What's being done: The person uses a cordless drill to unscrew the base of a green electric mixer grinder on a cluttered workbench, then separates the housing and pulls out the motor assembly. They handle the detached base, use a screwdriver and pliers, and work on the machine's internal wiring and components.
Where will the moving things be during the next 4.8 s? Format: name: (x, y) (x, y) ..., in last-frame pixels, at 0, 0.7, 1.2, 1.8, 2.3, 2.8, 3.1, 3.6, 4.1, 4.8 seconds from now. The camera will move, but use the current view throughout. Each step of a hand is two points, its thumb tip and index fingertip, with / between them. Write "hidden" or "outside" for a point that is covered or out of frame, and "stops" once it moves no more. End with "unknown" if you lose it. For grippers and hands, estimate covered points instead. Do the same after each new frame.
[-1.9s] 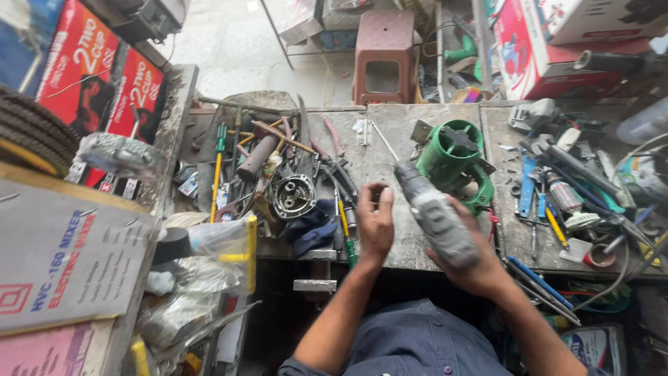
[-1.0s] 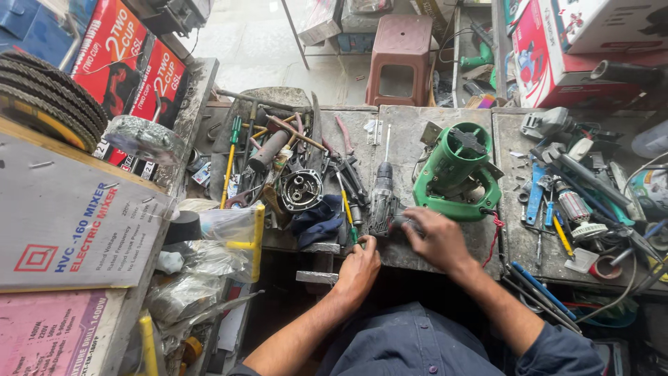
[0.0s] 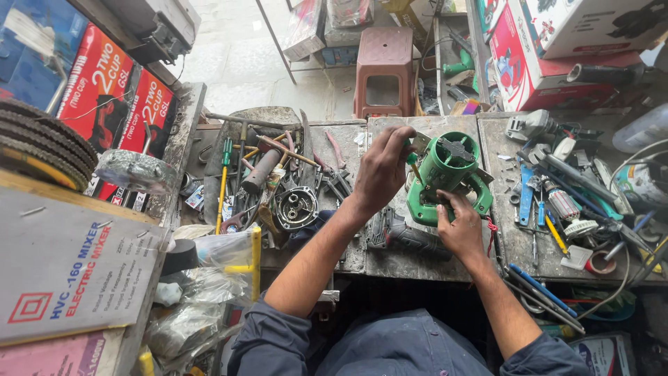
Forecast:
green-handled screwdriver with yellow shaft: (411, 161) (414, 144) (372, 139) (419, 142) (437, 149) (429, 135) (426, 134) (412, 129) (433, 143) (428, 143)
green electric mixer motor housing: (449, 175) (449, 177) (447, 176) (449, 176) (451, 178) (449, 177) (450, 176) (450, 175) (451, 176) (441, 188)
left hand: (411, 145)/(411, 131) (416, 151)/(424, 120) (380, 134)/(364, 113) (425, 150)/(429, 121) (439, 162)/(452, 143) (426, 144)/(436, 117) (434, 142)/(427, 117) (423, 134)/(414, 109) (445, 151)/(434, 126) (434, 160)/(420, 134)
right hand: (441, 207)/(440, 191) (437, 209)/(434, 195) (437, 208)/(433, 195) (438, 208)/(432, 196) (437, 208)/(432, 195) (438, 208)/(432, 195) (438, 208)/(432, 196) (438, 208)/(432, 196) (437, 208)/(432, 196) (432, 107)/(423, 113)

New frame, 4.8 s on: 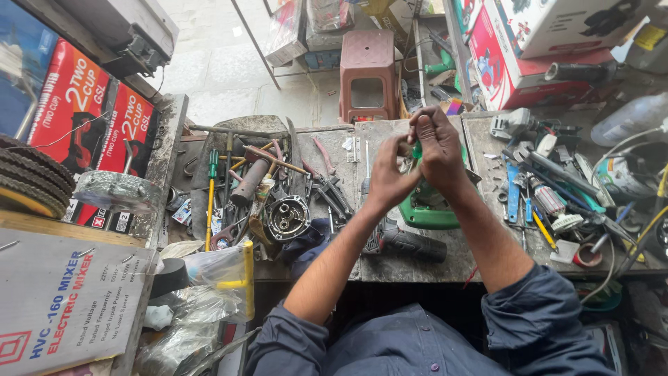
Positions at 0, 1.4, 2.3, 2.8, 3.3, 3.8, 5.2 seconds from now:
green-handled screwdriver with yellow shaft: (416, 151) (419, 156) (415, 160) (424, 163) (422, 150) (420, 152) (425, 144)
left hand: (423, 166)/(409, 140) (425, 181)/(400, 150) (422, 167)/(422, 157) (430, 172)/(433, 156) (423, 158)/(427, 140) (422, 162)/(426, 146) (431, 147)/(427, 131)
right hand: (419, 115)/(410, 121) (425, 108)/(428, 143) (421, 114)/(420, 140) (435, 112)/(429, 143) (425, 141)/(417, 122) (422, 152)/(412, 131) (433, 141)/(417, 115)

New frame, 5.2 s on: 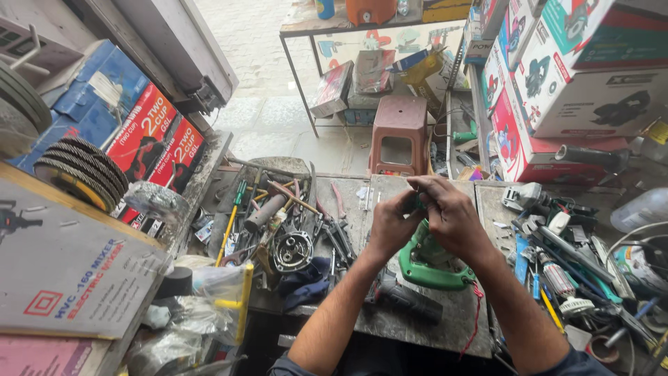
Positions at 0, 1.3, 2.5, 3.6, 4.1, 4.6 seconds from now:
green-handled screwdriver with yellow shaft: (420, 203) (413, 209) (414, 209) (414, 212) (414, 206) (414, 218)
left hand: (426, 206)/(424, 191) (416, 213)/(420, 199) (423, 213)/(426, 196) (420, 215)/(422, 198) (421, 214)/(419, 199) (406, 241)/(406, 231)
right hand: (426, 200)/(412, 176) (420, 210)/(405, 187) (427, 213)/(409, 184) (427, 217)/(407, 186) (418, 210)/(408, 186) (418, 208)/(409, 183)

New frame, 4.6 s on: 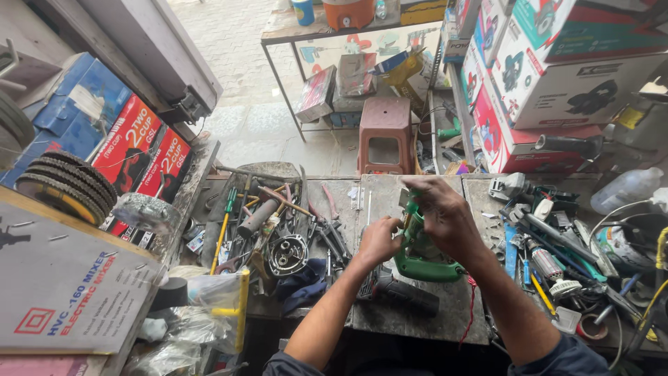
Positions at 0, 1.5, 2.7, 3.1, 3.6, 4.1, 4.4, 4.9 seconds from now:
green-handled screwdriver with yellow shaft: (410, 211) (429, 205) (422, 247) (419, 244) (415, 246) (410, 245) (411, 246) (416, 241)
left hand: (403, 236)/(402, 227) (401, 236)/(401, 227) (394, 243)/(398, 239) (416, 265)/(418, 257) (414, 263)/(414, 257) (425, 263)/(392, 240) stops
right hand: (414, 201)/(404, 178) (440, 193)/(436, 173) (417, 245)/(420, 223) (416, 244)/(412, 222) (412, 239)/(411, 222) (416, 218)/(409, 232) (427, 211)/(417, 231) (427, 210)/(423, 230)

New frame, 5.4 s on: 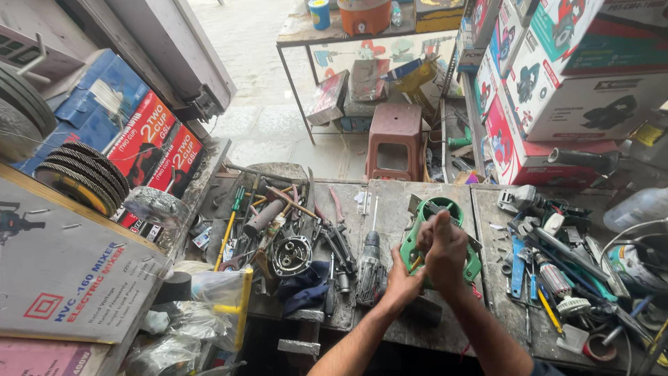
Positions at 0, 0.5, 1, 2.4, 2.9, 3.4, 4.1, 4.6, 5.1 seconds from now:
left hand: (430, 267)/(399, 242) (428, 264)/(399, 240) (426, 267)/(397, 241) (417, 261)/(417, 235) (419, 267)/(419, 262) (411, 266)/(415, 264) (411, 267)/(414, 263) (415, 270)/(419, 264) (408, 268)/(415, 262)
right hand: (441, 216)/(428, 242) (422, 228)/(415, 227) (408, 224)/(403, 232) (422, 225)/(415, 235) (440, 223)/(435, 244) (421, 231)/(414, 239) (419, 228)/(415, 242) (429, 211)/(439, 245) (413, 234)/(414, 242)

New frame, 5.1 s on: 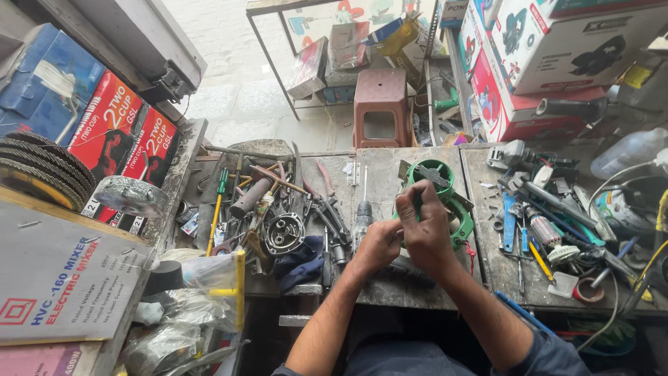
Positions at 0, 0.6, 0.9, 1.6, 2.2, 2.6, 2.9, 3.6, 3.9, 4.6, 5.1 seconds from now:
green-handled screwdriver with yellow shaft: (407, 223) (411, 218) (413, 211) (410, 220) (414, 212) (411, 219) (408, 213) (409, 219) (409, 220) (414, 217) (411, 211)
right hand: (406, 198)/(408, 207) (412, 192)/(413, 207) (418, 173)/(416, 196) (409, 192)/(409, 209) (424, 175)/(419, 192) (411, 189)/(414, 207) (406, 185)/(401, 188) (406, 190)/(400, 193) (405, 193)/(398, 198) (422, 178)/(413, 205) (408, 172)/(403, 182)

